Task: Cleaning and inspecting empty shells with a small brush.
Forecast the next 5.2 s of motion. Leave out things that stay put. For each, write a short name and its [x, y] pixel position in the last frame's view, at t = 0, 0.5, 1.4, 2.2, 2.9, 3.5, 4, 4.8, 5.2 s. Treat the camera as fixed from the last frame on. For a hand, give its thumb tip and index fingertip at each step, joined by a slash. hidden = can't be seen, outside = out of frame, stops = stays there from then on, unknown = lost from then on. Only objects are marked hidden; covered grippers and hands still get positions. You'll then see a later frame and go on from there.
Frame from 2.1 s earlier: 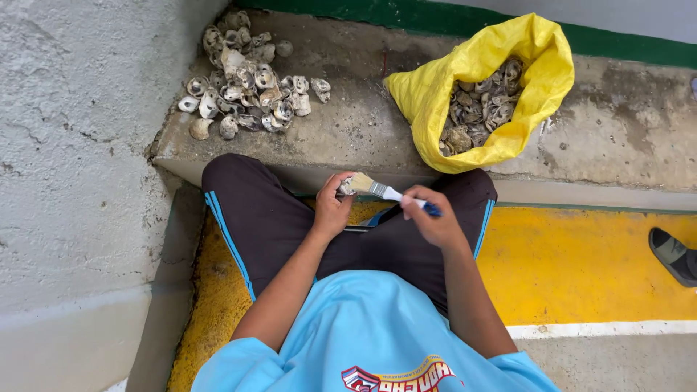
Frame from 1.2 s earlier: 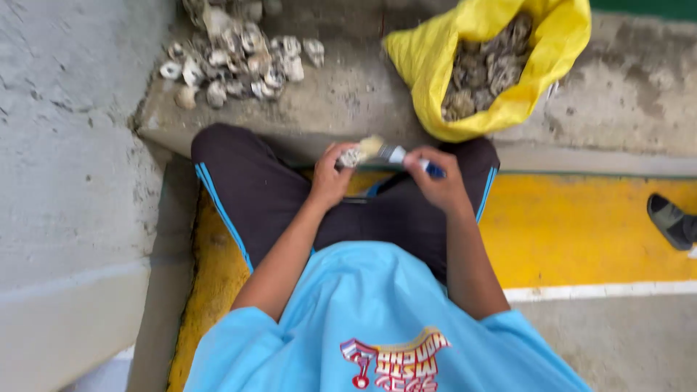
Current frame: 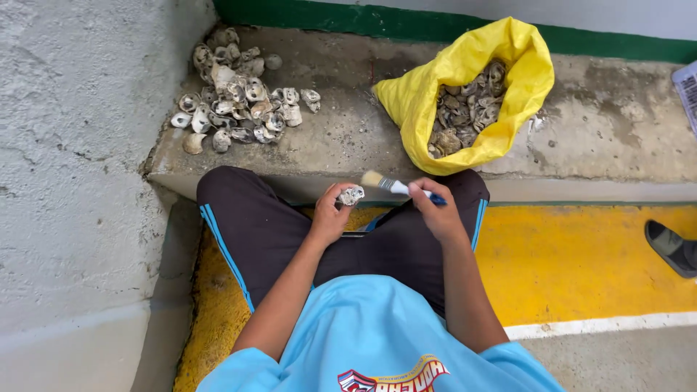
small paintbrush with white and blue handle: [401, 188] [409, 185] [385, 200] [408, 183] [388, 198] [389, 200] [397, 201] [402, 194] [400, 195]

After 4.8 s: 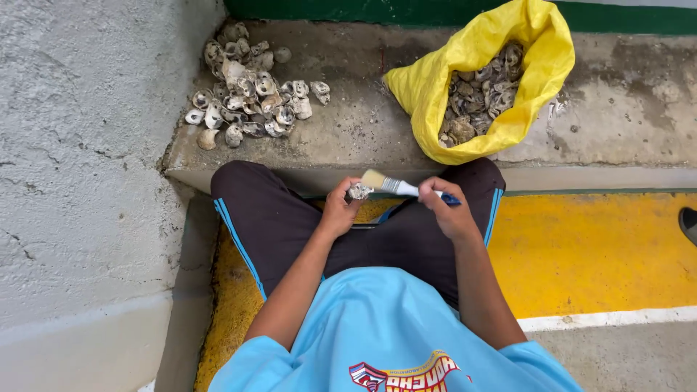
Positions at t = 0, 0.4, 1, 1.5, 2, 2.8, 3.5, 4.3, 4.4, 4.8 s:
small paintbrush with white and blue handle: [407, 188] [406, 190] [416, 186] [410, 190] [418, 189] [394, 191] [406, 197] [428, 183] [427, 183] [417, 193]
whitish elongated oyster shell: [359, 191] [360, 194] [362, 197] [359, 197] [340, 178] [343, 180] [362, 202] [362, 199] [360, 193] [356, 186]
left hand: [364, 198]/[363, 182] [366, 200]/[366, 188] [367, 203]/[366, 191] [364, 203]/[363, 191] [349, 187]/[349, 180] [334, 182]/[351, 175] [360, 212]/[361, 174] [362, 206]/[357, 175] [361, 204]/[356, 183] [349, 190]/[351, 179]
right hand: [417, 187]/[415, 194] [406, 194]/[408, 196] [415, 196]/[417, 199] [409, 203]/[411, 204] [425, 201]/[428, 205] [414, 192]/[413, 198] [419, 208]/[423, 210] [434, 184]/[434, 189] [431, 186]/[434, 191] [434, 193]/[434, 200]

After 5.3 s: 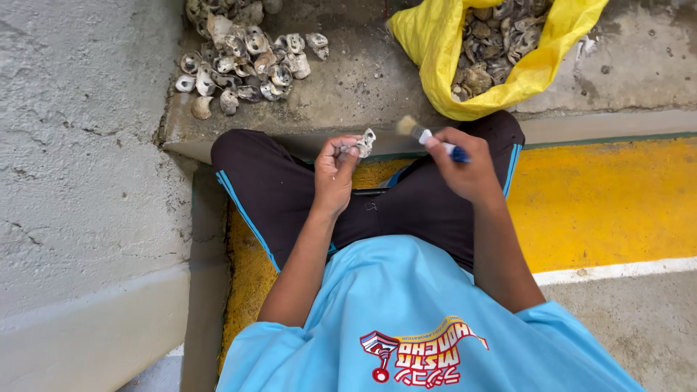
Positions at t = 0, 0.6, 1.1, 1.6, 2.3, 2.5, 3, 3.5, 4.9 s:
small paintbrush with white and blue handle: [428, 138] [431, 142] [445, 155] [472, 129] [430, 146] [421, 143] [427, 148] [410, 153] [422, 150]
whitish elongated oyster shell: [360, 144] [361, 145] [351, 127] [365, 137] [364, 145] [363, 140] [351, 138] [366, 148] [367, 160]
left hand: [355, 150]/[355, 144] [359, 151]/[356, 146] [351, 131]/[355, 117] [363, 143]/[366, 129] [366, 143]/[366, 129] [363, 143]/[363, 130] [352, 142]/[351, 127] [380, 154]/[370, 138] [368, 161]/[362, 142]
right hand: [424, 145]/[432, 149] [422, 153]/[427, 154] [443, 166]/[450, 168] [474, 145]/[478, 139] [432, 151]/[434, 146] [420, 160]/[421, 157] [432, 160]/[432, 157] [418, 169]/[418, 164] [431, 152]/[434, 151]

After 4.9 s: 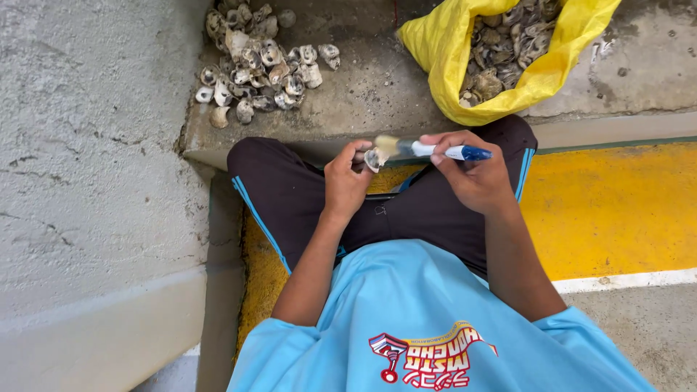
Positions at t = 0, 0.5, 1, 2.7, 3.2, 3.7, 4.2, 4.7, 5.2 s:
small paintbrush with white and blue handle: [426, 149] [418, 158] [395, 201] [387, 211] [390, 213] [395, 207] [393, 203] [389, 197] [386, 190]
whitish elongated oyster shell: [374, 159] [341, 126] [261, 74] hidden hidden hidden hidden hidden hidden
left hand: [375, 160]/[368, 142] [341, 135]/[335, 119] [270, 80]/[261, 67] unknown
right hand: [435, 151]/[437, 150] [422, 161]/[422, 155] [392, 204]/[391, 199] [384, 216]/[381, 214] [390, 217]/[385, 214] [393, 212]/[390, 210] [392, 206]/[391, 205] [381, 210]/[380, 196] [392, 198]/[387, 195]

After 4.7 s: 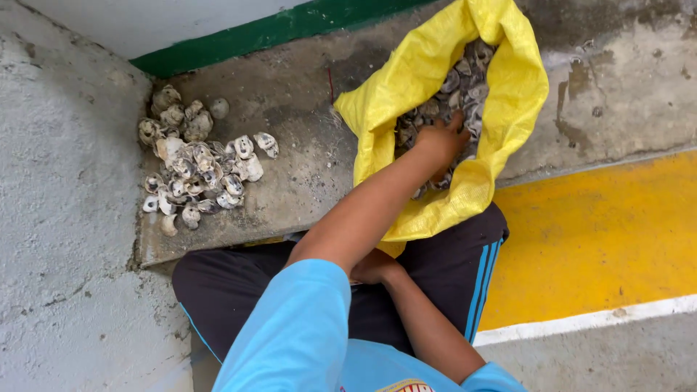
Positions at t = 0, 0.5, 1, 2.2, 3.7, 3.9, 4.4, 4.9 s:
small paintbrush with white and blue handle: [349, 259] [344, 253] [364, 245] [301, 251] [369, 246] [365, 249] stops
gray rounded oyster shell: hidden hidden [288, 206] [308, 239] [314, 235] [314, 236] stops
left hand: [433, 177]/[469, 136] [436, 158]/[452, 143] [271, 193]/[293, 173] [286, 231]/[316, 221] [310, 232]/[313, 216] [310, 233]/[317, 218] [319, 236]/[322, 221] [319, 236]/[324, 225]
right hand: [341, 278]/[341, 256] [350, 263]/[347, 256] [356, 247]/[358, 242] [309, 250]/[306, 250] [340, 240]/[333, 234] [334, 247]/[330, 241] [328, 248]/[327, 239] [333, 253]/[331, 246]

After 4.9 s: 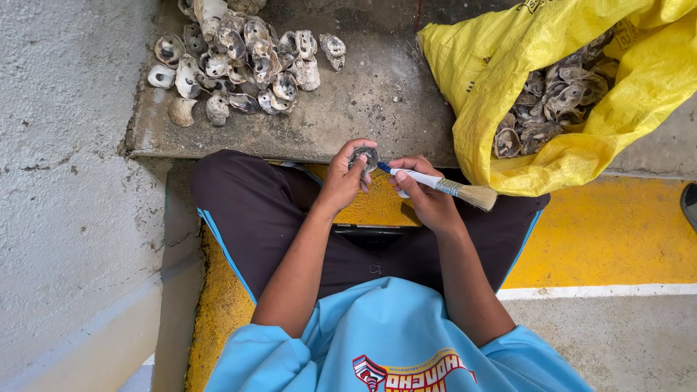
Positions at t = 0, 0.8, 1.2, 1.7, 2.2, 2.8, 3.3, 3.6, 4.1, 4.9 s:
small paintbrush with white and blue handle: [433, 182] [435, 184] [435, 186] [436, 187] [432, 192] [431, 194] [432, 179] [430, 172] [411, 176] [444, 171]
gray rounded oyster shell: [365, 159] [374, 160] [372, 162] [372, 163] [367, 162] [364, 160] [371, 157] [377, 159] [379, 159] [381, 150]
left hand: [367, 155]/[376, 145] [370, 156]/[373, 147] [369, 155]/[380, 153] [371, 155]/[379, 150] [367, 155]/[372, 151] [364, 154]/[368, 149] [373, 165]/[374, 140] [386, 172]/[382, 138] stops
right hand: [399, 174]/[391, 167] [400, 179]/[392, 171] [400, 181]/[393, 172] [400, 181]/[394, 173] [398, 187]/[393, 179] [396, 189]/[390, 181] [398, 176]/[402, 170] [395, 169]/[405, 161] [385, 169]/[398, 165] [400, 160]/[409, 154]

